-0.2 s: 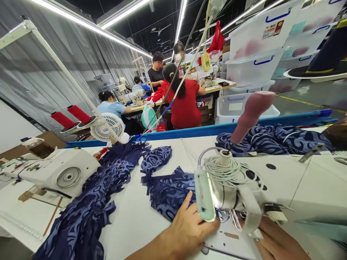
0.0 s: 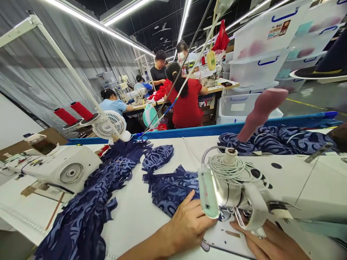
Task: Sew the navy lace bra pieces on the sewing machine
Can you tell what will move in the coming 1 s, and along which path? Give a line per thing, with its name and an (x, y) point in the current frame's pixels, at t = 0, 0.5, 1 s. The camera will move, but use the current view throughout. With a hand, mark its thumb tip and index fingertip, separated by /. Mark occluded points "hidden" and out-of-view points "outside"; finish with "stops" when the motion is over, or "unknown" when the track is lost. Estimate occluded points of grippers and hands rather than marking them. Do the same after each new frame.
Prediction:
right hand: (249, 236)/(238, 230) (242, 235)/(227, 227) (257, 232)/(229, 220)

